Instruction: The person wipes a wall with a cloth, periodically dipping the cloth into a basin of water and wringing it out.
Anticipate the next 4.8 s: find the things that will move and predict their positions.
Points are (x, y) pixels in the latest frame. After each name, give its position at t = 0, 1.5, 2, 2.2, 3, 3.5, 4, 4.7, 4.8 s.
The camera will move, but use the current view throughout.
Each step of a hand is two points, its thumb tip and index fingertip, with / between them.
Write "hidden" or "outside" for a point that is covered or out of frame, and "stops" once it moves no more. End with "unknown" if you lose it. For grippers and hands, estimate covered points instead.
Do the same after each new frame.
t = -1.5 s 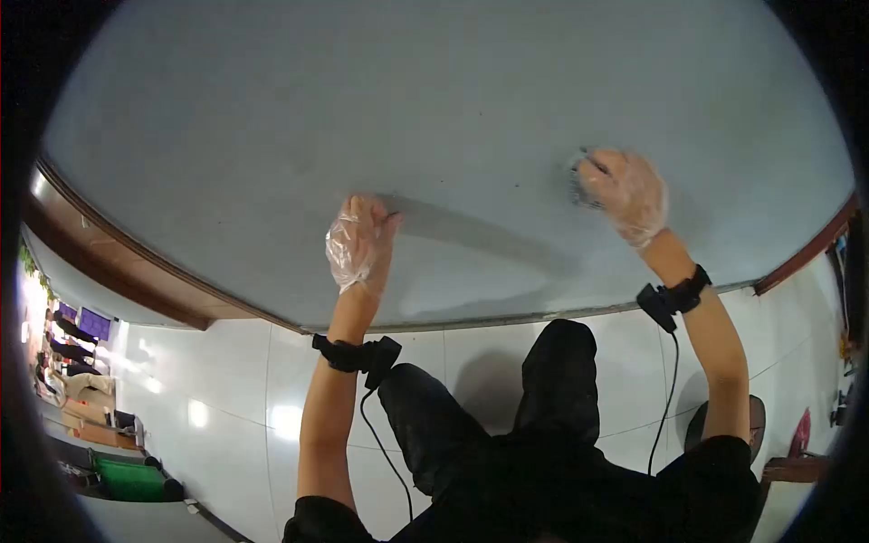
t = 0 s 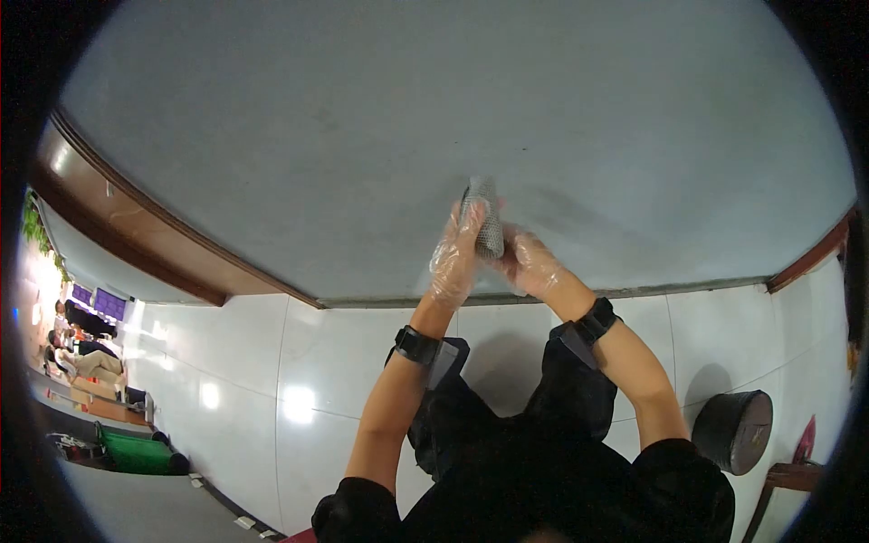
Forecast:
grey cleaning cloth: (483, 217) (578, 142) (481, 159) (565, 139) (582, 200) (612, 182) (585, 157) (596, 172) (600, 175)
round dark brown stool: (733, 430) (733, 430) (733, 430) (733, 430) (733, 430) (733, 430) (716, 441) (671, 395) (650, 393)
left hand: (491, 223)/(483, 199) (558, 169)/(573, 160) (464, 170)/(487, 157) (537, 155)/(564, 146) (561, 199)/(587, 199) (598, 186)/(617, 178) (569, 167)/(593, 157) (578, 182)/(606, 170) (581, 181)/(612, 175)
right hand: (496, 223)/(480, 223) (587, 161)/(591, 151) (588, 158)/(592, 154) (585, 176)/(589, 171) (723, 345)/(715, 337) (768, 433)/(765, 432) (764, 440)/(764, 438) (691, 344)/(689, 345) (646, 346)/(644, 345)

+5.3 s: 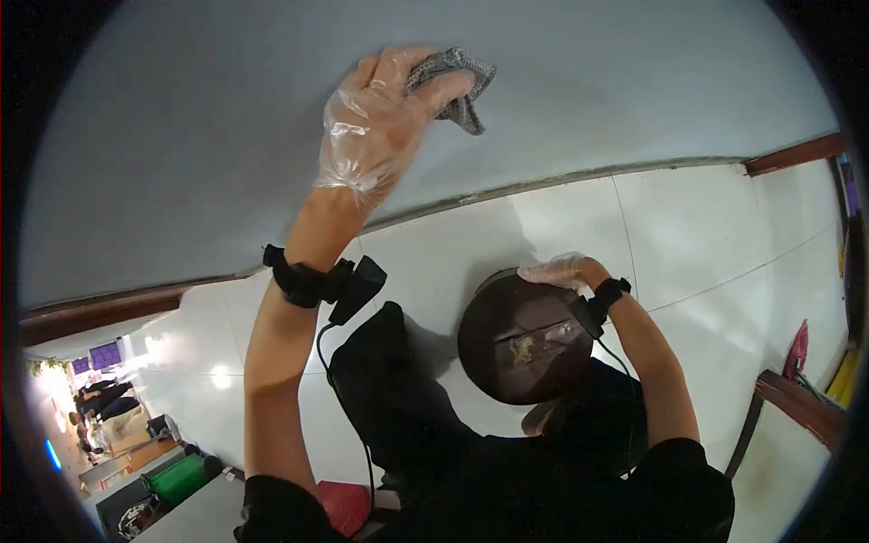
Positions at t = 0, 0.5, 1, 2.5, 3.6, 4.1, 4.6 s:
grey cleaning cloth: (454, 87) (471, 104) (298, 54) (302, 53) (251, 134) (347, 39) (233, 149)
round dark brown stool: (524, 338) (484, 355) (484, 355) hidden hidden hidden hidden
left hand: (410, 101)/(459, 82) (466, 118)/(465, 93) (262, 97)/(304, 55) (262, 133)/(295, 120) (250, 172)/(259, 151) (357, 121)/(362, 105) (298, 173)/(300, 161)
right hand: (548, 268)/(560, 255) (494, 336)/(502, 315) (467, 103)/(457, 113) (334, 81)/(320, 59) (285, 160)/(256, 158) (374, 68)/(361, 50) (268, 175)/(242, 172)

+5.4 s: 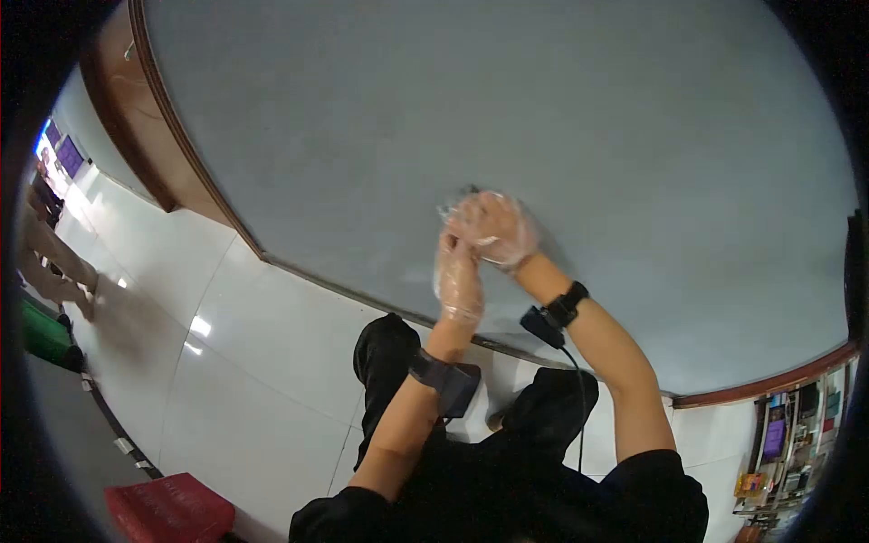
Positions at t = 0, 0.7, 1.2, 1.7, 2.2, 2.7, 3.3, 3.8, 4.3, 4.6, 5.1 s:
grey cleaning cloth: (462, 202) (560, 221) (443, 197) (594, 248) (479, 230) (543, 285) (553, 298) (561, 317) (559, 329) (553, 307) (567, 296)
left hand: (474, 234)/(464, 212) (564, 249)/(568, 246) (458, 221)/(457, 207) (598, 270)/(597, 271) (488, 260)/(486, 251) (535, 284)/(527, 277) (546, 294)/(540, 277) (559, 312)/(546, 279) (565, 316)/(546, 298) (554, 295)/(551, 289) (555, 295)/(541, 278)
right hand: (458, 231)/(457, 216) (559, 241)/(560, 227) (441, 230)/(436, 218) (592, 269)/(595, 256) (476, 262)/(470, 249) (565, 274)/(547, 263) (569, 313)/(559, 294) (592, 310)/(571, 299) (589, 307)/(567, 296) (588, 305)/(575, 294) (597, 307)/(582, 291)

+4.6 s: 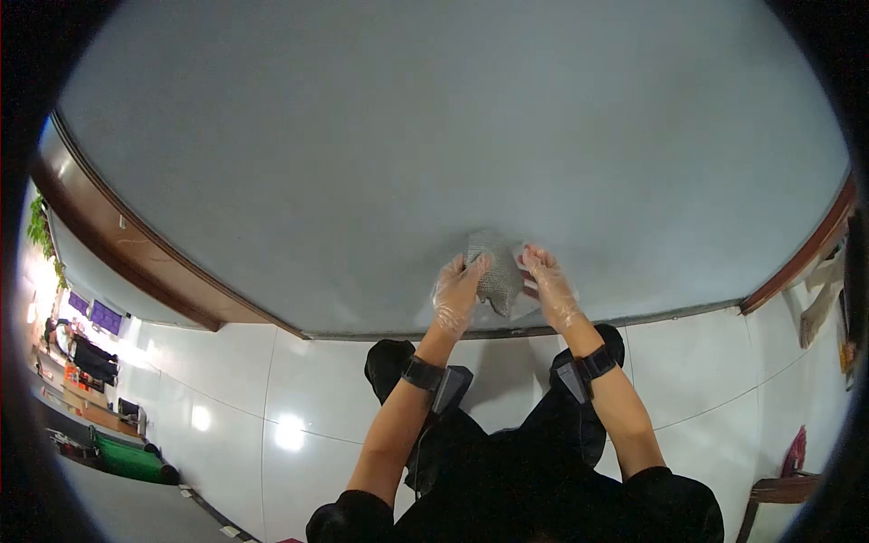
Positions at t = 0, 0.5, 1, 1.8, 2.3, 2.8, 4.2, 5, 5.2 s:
grey cleaning cloth: (496, 270) (505, 254) (510, 278) (450, 234) (491, 195) (524, 213) (612, 197) (616, 208) (567, 248)
left hand: (486, 259)/(489, 255) (484, 259)/(479, 250) (503, 270)/(505, 242) (460, 239)/(448, 222) (468, 209)/(486, 200) (513, 235)/(528, 227) (604, 214)/(616, 210) (604, 223)/(613, 207) (572, 241)/(560, 228)
right hand: (527, 252)/(527, 249) (529, 250)/(527, 242) (522, 247)/(520, 245) (527, 261)/(520, 260) (509, 269)/(503, 277) (535, 261)/(529, 271) (616, 244)/(608, 245) (608, 249)/(590, 248) (598, 251)/(566, 246)

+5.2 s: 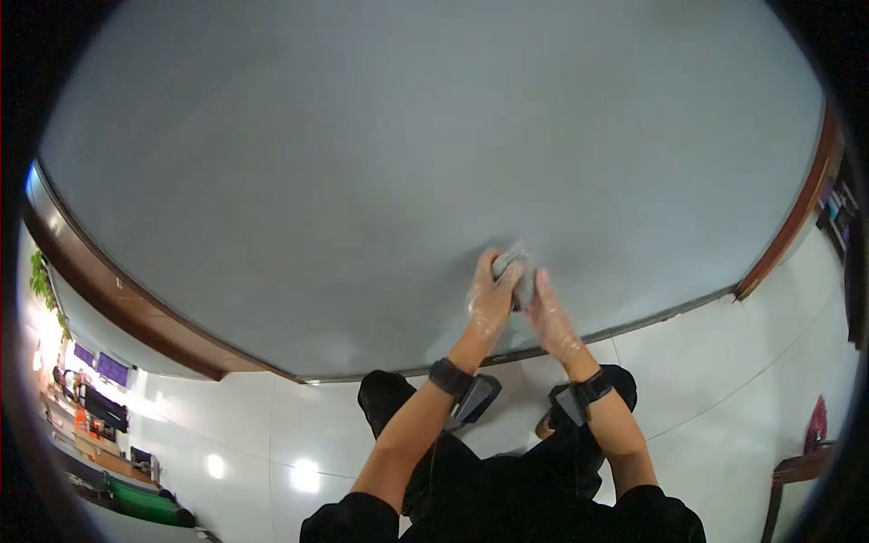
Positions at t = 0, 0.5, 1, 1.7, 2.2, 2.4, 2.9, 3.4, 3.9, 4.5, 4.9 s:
grey cleaning cloth: (516, 276) (493, 292) (465, 76) (442, 236) (382, 277) (432, 257) (370, 283) (393, 273) (380, 292) (377, 280) (422, 343)
left hand: (516, 269)/(506, 257) (486, 330)/(486, 316) (448, 349)/(450, 343) (405, 297)/(416, 299) (383, 300)/(401, 303) (395, 307)/(411, 311) (371, 295)/(394, 289) (400, 312)/(409, 314) (377, 317)/(384, 315) (390, 317)/(396, 317) (404, 336)/(426, 322)
right hand: (547, 274)/(519, 272) (479, 288)/(491, 269) (459, 84)/(477, 58) (451, 248)/(442, 238) (396, 284)/(384, 283) (437, 261)/(429, 262) (380, 294)/(371, 289) (401, 280)/(393, 276) (385, 300)/(382, 297) (394, 284)/(378, 281) (415, 325)/(432, 319)

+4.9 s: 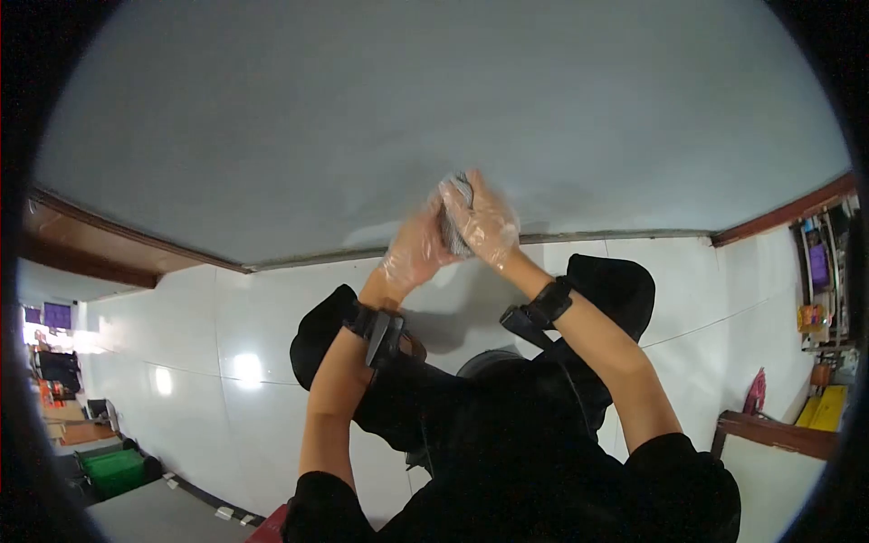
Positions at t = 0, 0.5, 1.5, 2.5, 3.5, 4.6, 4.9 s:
grey cleaning cloth: (456, 216) (482, 220) (416, 86) (423, 91) (461, 151) (441, 133) (438, 130)
left hand: (447, 203)/(462, 187) (490, 219)/(470, 186) (412, 109)/(419, 89) (430, 111)/(416, 79) (459, 127)/(413, 106) (430, 109)/(410, 115) (432, 102)/(409, 109)
right hand: (447, 189)/(462, 184) (509, 191)/(492, 196) (509, 184)/(506, 184) (514, 180)/(510, 175) (462, 122)/(444, 139) (441, 97)/(431, 125) (444, 95)/(427, 127)

